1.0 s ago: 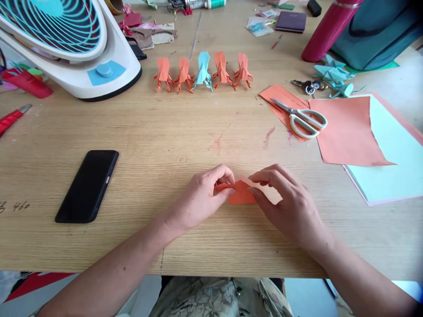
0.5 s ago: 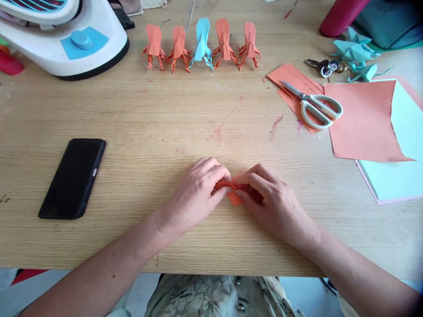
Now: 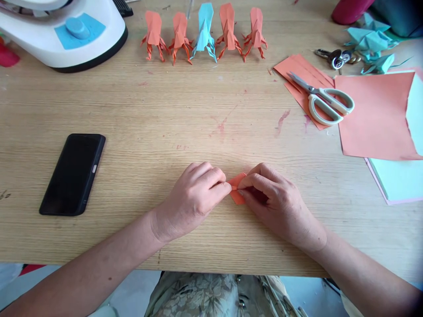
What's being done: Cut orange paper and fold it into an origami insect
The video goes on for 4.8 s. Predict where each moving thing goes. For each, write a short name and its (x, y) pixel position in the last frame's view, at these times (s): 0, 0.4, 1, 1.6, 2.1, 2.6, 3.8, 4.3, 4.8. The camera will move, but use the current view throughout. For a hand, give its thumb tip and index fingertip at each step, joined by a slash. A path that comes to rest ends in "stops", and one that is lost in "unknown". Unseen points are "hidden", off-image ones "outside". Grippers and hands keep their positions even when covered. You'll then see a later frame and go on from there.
left hand: (226, 187)/(226, 193) (229, 188)/(230, 193) (222, 184)/(225, 189) (220, 184)/(221, 188) (219, 184)/(219, 188) (221, 182)/(220, 187) (223, 183)/(218, 186) (219, 182)/(218, 186) (219, 180)/(217, 186)
right hand: (246, 189)/(241, 195) (241, 189)/(239, 195) (239, 187)/(236, 192) (236, 187)/(235, 192) (236, 186)/(237, 192) (237, 186)/(241, 194) (252, 202)/(235, 189) (261, 207)/(241, 192) (261, 208)/(247, 203)

